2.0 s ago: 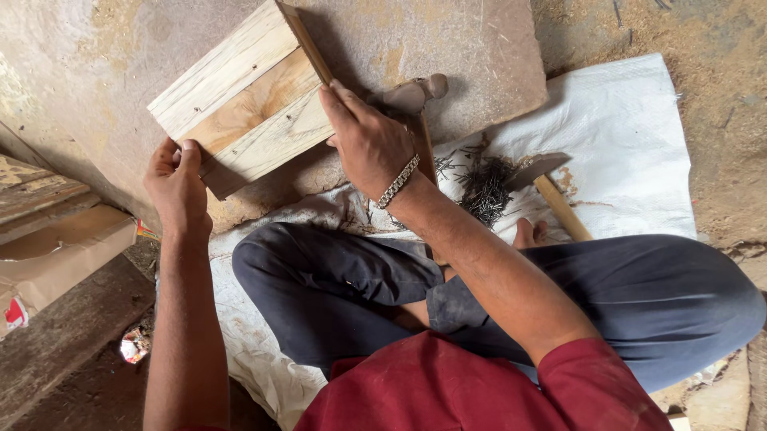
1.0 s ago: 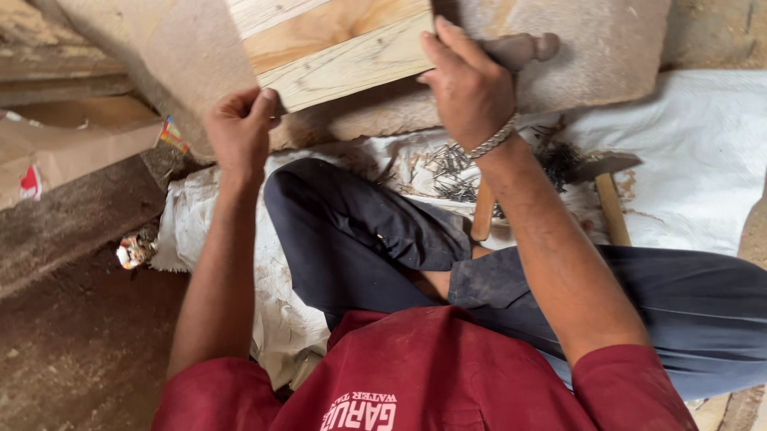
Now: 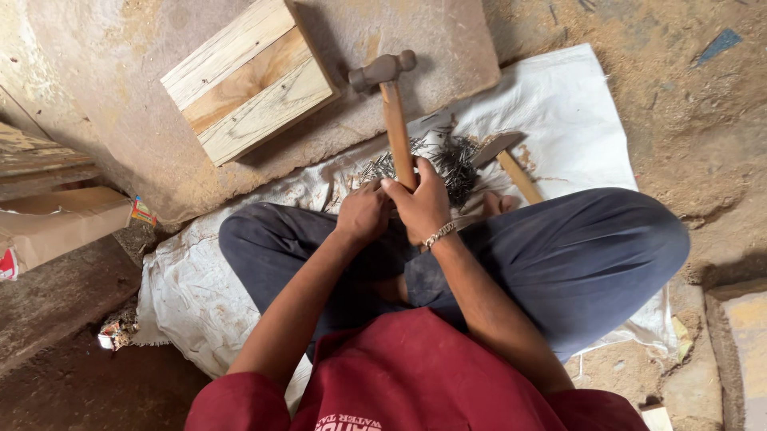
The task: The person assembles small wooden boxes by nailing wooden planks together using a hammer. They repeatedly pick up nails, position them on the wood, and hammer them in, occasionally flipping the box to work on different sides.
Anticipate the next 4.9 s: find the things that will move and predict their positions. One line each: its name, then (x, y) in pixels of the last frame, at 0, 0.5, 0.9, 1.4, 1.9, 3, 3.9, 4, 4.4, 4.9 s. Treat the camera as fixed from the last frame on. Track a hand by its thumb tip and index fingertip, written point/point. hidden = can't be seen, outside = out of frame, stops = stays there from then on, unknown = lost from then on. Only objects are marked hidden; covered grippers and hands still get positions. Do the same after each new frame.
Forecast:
ball-peen hammer: (395, 126) (394, 122) (401, 124) (394, 142) (392, 147) (338, 34) outside (327, 39) outside (437, 99)
small dark nail: hidden hidden hidden (253, 51) (262, 54) (308, 28) hidden hidden hidden hidden
left hand: (391, 201)/(391, 193) (386, 197)/(385, 187) (337, 162)/(336, 146) (272, 27)/(272, 31) (274, 39)/(276, 36) (321, 14)/outside (306, 16)/outside (303, 11)/outside (299, 6)/outside (297, 1)/outside
right hand: (384, 181)/(407, 163) (385, 171)/(393, 164) (393, 171)/(402, 170) (376, 189)/(388, 185) (376, 201)/(382, 195) (371, 107)/(373, 55) (388, 81)/(395, 40) (371, 84)/(361, 42) (395, 72)/(408, 34) (433, 144)/(454, 101)

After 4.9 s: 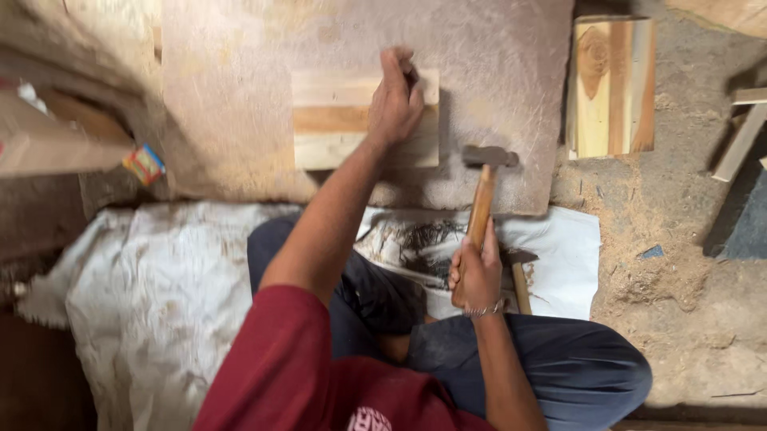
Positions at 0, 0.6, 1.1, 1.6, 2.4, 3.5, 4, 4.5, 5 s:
ball-peen hammer: (482, 206) (477, 201) (476, 198) (475, 199) (471, 197) (476, 181) (468, 137) (483, 163) (478, 192)
left hand: (412, 81)/(405, 47) (421, 261)/(422, 254) (421, 264)/(423, 255) (427, 242)/(429, 231) (418, 109)/(428, 100) (419, 110)/(430, 96) (423, 109)/(411, 49) (422, 106)/(417, 101) (423, 104)/(422, 95)
right hand: (465, 238)/(488, 212) (461, 233)/(481, 210) (459, 231)/(479, 208) (459, 228)/(477, 207) (455, 226)/(477, 206) (460, 228)/(486, 196) (461, 194)/(483, 157) (468, 216)/(492, 184) (460, 233)/(486, 202)

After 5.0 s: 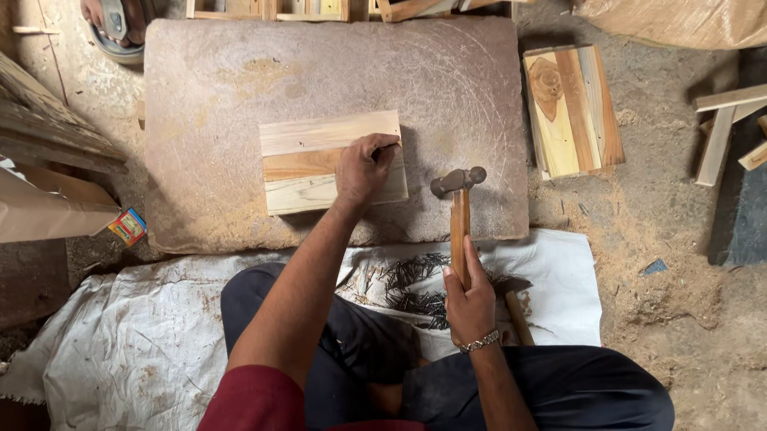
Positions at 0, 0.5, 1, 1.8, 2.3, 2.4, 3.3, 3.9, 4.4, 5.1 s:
ball-peen hammer: (460, 225) (462, 208) (444, 168) (511, 162) (546, 187) (442, 180) (455, 240) (451, 240) (456, 242) (457, 246)
left hand: (397, 148)/(395, 140) (399, 151)/(400, 142) (401, 154)/(383, 113) (388, 143)/(377, 110) (388, 142)/(377, 113) (388, 139)/(375, 113) (407, 309)/(405, 299) (375, 205)/(374, 204) (376, 173)/(377, 165) (380, 170)/(382, 168)
right hand: (447, 268)/(469, 235) (456, 260)/(476, 227) (443, 229)/(459, 190) (469, 204)/(485, 172) (490, 219)/(507, 201) (438, 225)/(455, 190) (439, 266)/(461, 238) (436, 265)/(458, 237) (440, 269)/(464, 240) (441, 272)/(464, 244)

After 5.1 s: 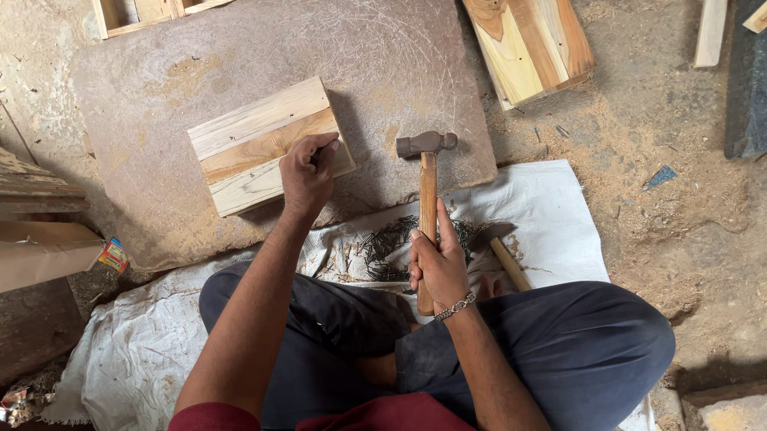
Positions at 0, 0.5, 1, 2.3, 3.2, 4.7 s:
striped wooden box: (271, 146) (271, 146) (271, 146) (271, 146) (285, 139) (289, 170)
ball-peen hammer: (428, 204) (422, 190) (388, 157) (537, 23) (449, 186) (438, 184)
small dark nail: (332, 144) (343, 144) (349, 143) hidden hidden hidden
left hand: (332, 143)/(335, 140) (348, 143)/(348, 135) (360, 146)/(323, 104) (343, 133)/(326, 110) (244, 111)/(217, 94) (338, 234)/(341, 243)
right hand: (413, 234)/(438, 199) (413, 230)/(433, 187) (401, 222)/(406, 172) (477, 155)/(512, 94) (445, 222)/(466, 186) (378, 166)/(389, 138)

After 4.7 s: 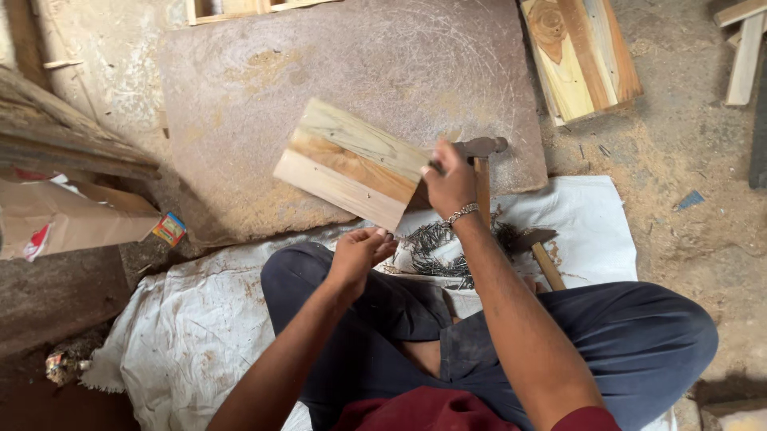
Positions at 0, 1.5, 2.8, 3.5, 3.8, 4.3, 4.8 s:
ball-peen hammer: (482, 192) (472, 196) (485, 214) (485, 205) (471, 187) (419, 148) (427, 141)
left hand: (382, 230)/(384, 239) (438, 274)/(436, 271) (378, 139)/(383, 126) (379, 141)/(390, 125) (385, 138)/(395, 118) (393, 140)/(366, 91) (386, 137)/(355, 86)
right hand: (427, 169)/(438, 145) (462, 237)/(492, 208) (404, 144)/(406, 138) (482, 234)/(476, 230) (465, 234)/(490, 201) (439, 211)/(448, 167) (450, 210)/(461, 166)

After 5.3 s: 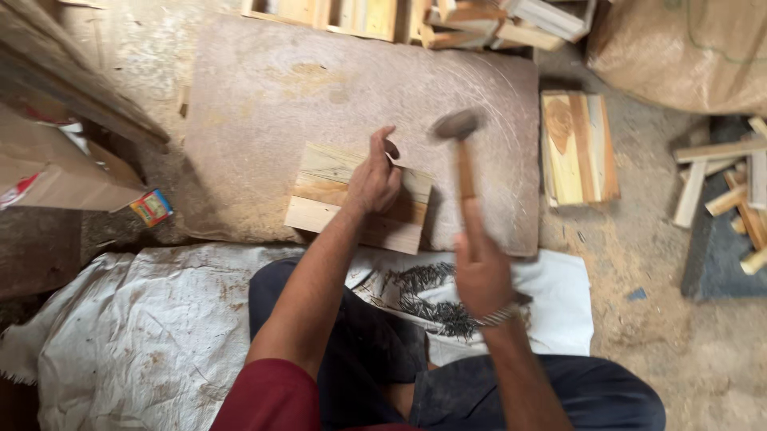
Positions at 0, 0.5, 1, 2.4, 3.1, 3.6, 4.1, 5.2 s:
ball-peen hammer: (465, 177) (477, 191) (482, 257) (498, 249) stops
stack of wooden panels: hidden hidden hidden hidden hidden outside (709, 47) (615, 166)
left hand: (395, 168)/(391, 121) (400, 155)/(392, 124) (439, 241)/(435, 228) (515, 151)/(517, 100) unknown
right hand: (462, 241)/(474, 209) (462, 245)/(486, 213) (463, 274)/(481, 252) outside/(716, 45) unknown

